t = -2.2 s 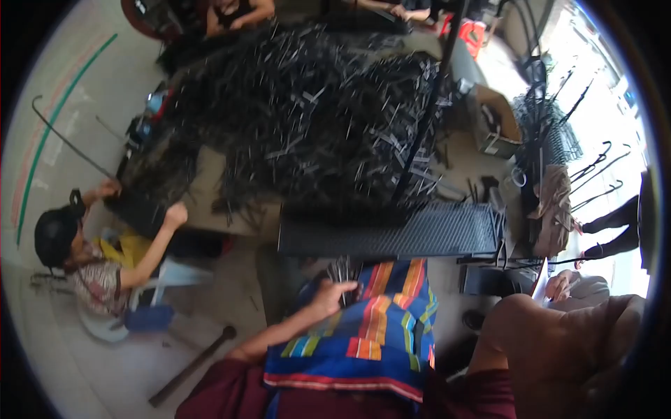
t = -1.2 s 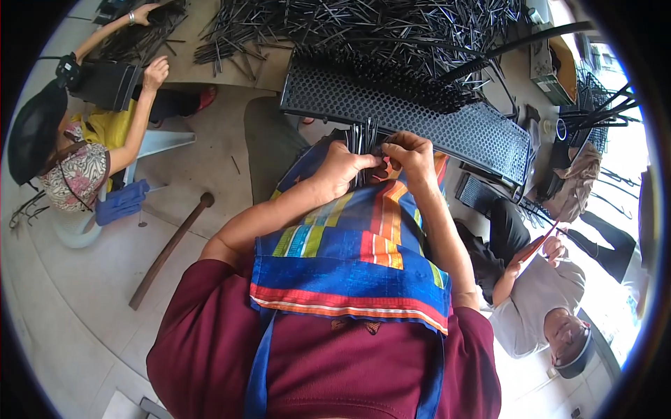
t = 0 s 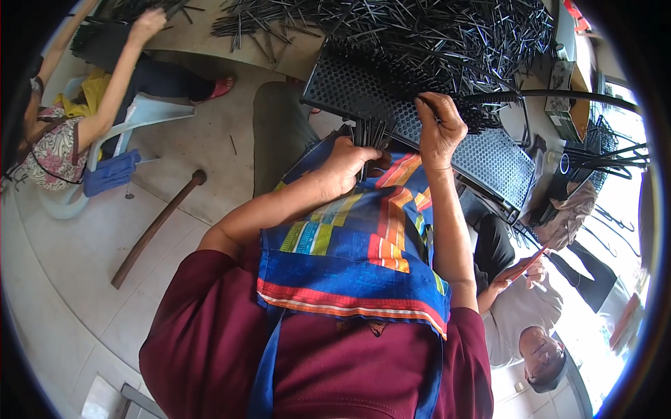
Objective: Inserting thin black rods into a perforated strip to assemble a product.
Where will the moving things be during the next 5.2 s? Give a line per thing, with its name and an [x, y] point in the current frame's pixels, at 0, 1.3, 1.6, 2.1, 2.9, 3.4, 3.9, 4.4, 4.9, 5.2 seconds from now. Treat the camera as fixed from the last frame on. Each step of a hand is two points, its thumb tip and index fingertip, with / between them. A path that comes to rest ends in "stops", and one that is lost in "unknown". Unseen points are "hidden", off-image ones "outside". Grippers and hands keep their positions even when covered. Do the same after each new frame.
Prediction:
right hand: [421, 100]/[423, 95] [400, 140]/[402, 146] [403, 142]/[404, 147] [438, 109]/[440, 105] [421, 95]/[423, 91] [399, 133]/[400, 134] [444, 112]/[447, 109] [432, 108]/[436, 105] [424, 105]/[429, 100] [425, 102]/[432, 95]

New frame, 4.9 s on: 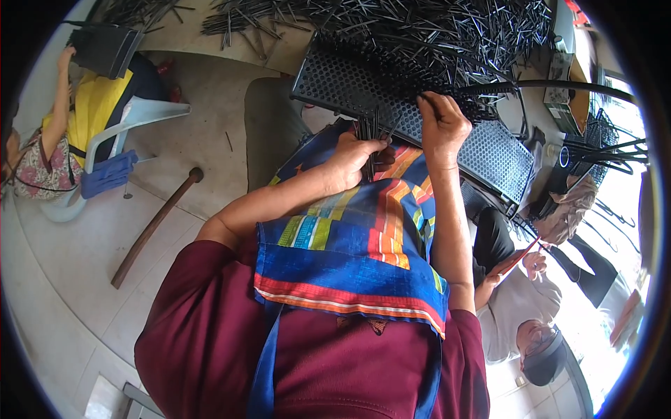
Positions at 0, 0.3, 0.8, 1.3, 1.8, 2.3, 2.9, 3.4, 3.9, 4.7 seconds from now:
right hand: [423, 99]/[427, 93] [423, 95]/[430, 88] [414, 99]/[419, 87] [415, 98]/[417, 90] [417, 97]/[418, 90] [421, 96]/[421, 89] [421, 96]/[419, 88] [424, 111]/[422, 100] [419, 104]/[416, 92] [422, 114]/[422, 102]

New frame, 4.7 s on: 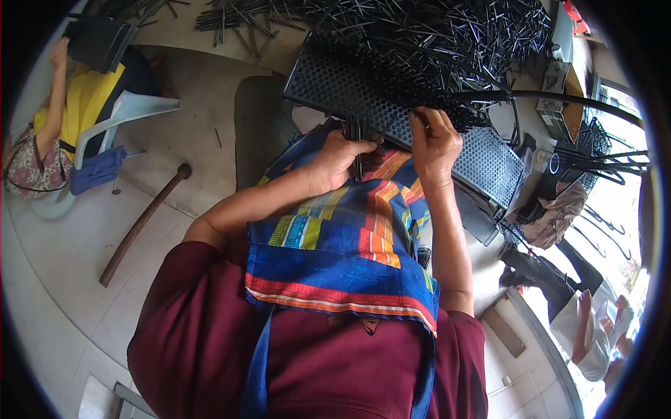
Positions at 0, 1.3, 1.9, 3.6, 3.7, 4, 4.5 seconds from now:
bundle of thin black rods: [356, 135] [382, 133] [381, 134] [393, 154] [393, 153] [379, 139] [375, 139]
thin black rod: hidden hidden hidden [405, 154] [405, 154] [434, 153] [442, 117]
left hand: [375, 145]/[379, 140] [387, 146]/[394, 143] [384, 144]/[389, 145] [400, 171]/[405, 164] [401, 170]/[406, 163] [395, 152]/[397, 151] [391, 150]/[395, 145]
right hand: [416, 118]/[416, 107] [492, 249]/[483, 238] [518, 219]/[508, 200] [409, 161]/[408, 158] [410, 159]/[408, 157] [448, 153]/[447, 151] [444, 122]/[447, 117]

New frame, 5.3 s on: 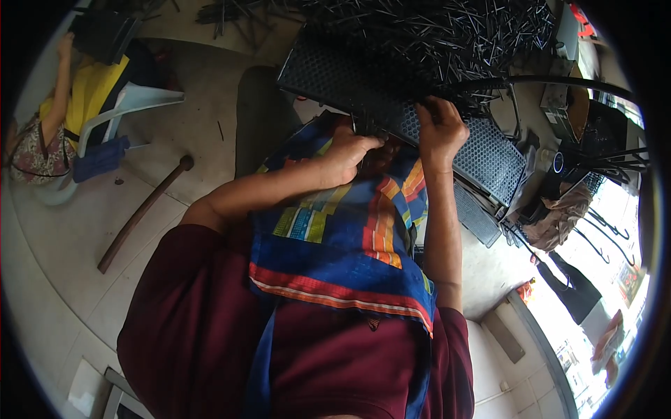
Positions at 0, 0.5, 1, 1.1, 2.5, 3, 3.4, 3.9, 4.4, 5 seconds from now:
bundle of thin black rods: [365, 130] [373, 130] [373, 129] [374, 130] [380, 131] [378, 131] [375, 130] [378, 132] [384, 136] [382, 136]
left hand: [384, 142]/[388, 136] [389, 141]/[394, 141] [392, 143]/[395, 141] [393, 143]/[396, 139] [393, 146]/[399, 143] [391, 145]/[396, 143] [391, 145]/[395, 141] [398, 149]/[403, 141] [397, 145]/[401, 145] [396, 152]/[404, 146]
right hand: [425, 104]/[429, 98] [446, 110]/[451, 107] [423, 108]/[430, 96] [427, 115]/[434, 103] [442, 113]/[447, 109] [438, 109]/[440, 102] [444, 110]/[447, 105] [427, 129]/[428, 125] [462, 125]/[465, 123] [447, 118]/[452, 116]

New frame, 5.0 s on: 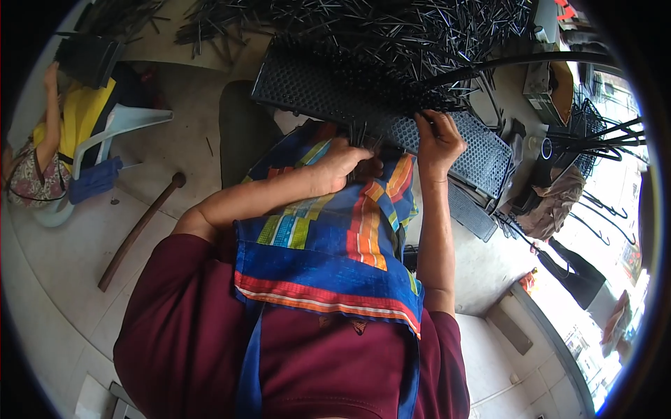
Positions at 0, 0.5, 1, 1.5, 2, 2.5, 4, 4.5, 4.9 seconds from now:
bundle of thin black rods: [360, 139] [361, 140] [362, 138] [363, 142] [365, 140] [361, 138] [345, 136] [332, 129] [336, 126]
left hand: [374, 154]/[382, 147] [374, 150]/[380, 147] [383, 150]/[387, 145] [375, 150]/[380, 149] [373, 152]/[379, 149] [371, 146]/[376, 144] [354, 146]/[359, 141] [337, 135]/[343, 134] [341, 135]/[346, 130]
right hand: [423, 116]/[427, 113] [423, 113]/[427, 103] [392, 145]/[391, 147] [444, 124]/[447, 121] [433, 122]/[436, 115] [435, 124]/[438, 119] [370, 130]/[368, 133] [386, 100]/[386, 97] [385, 97]/[385, 92]

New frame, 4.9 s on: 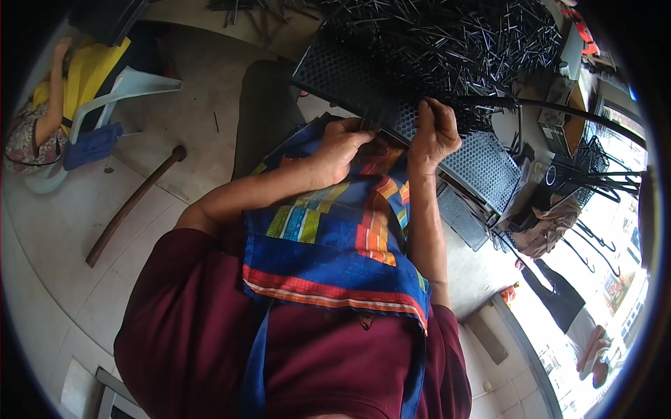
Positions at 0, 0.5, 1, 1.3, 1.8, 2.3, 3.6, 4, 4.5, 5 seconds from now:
left hand: [373, 134]/[378, 130] [371, 135]/[377, 135] [371, 140]/[377, 134] [370, 136]/[374, 130] [371, 136]/[377, 130] [386, 138]/[393, 137] [378, 133]/[385, 134] [386, 138]/[395, 141] [381, 140]/[383, 145] [377, 137]/[380, 142]
right hand: [424, 105]/[425, 101] [405, 112]/[406, 105] [404, 92]/[407, 85] [402, 92]/[405, 82] [406, 99]/[405, 91] [401, 126]/[399, 128] [415, 97]/[420, 93] [393, 126]/[392, 125] [438, 114]/[443, 110] [432, 110]/[436, 106]

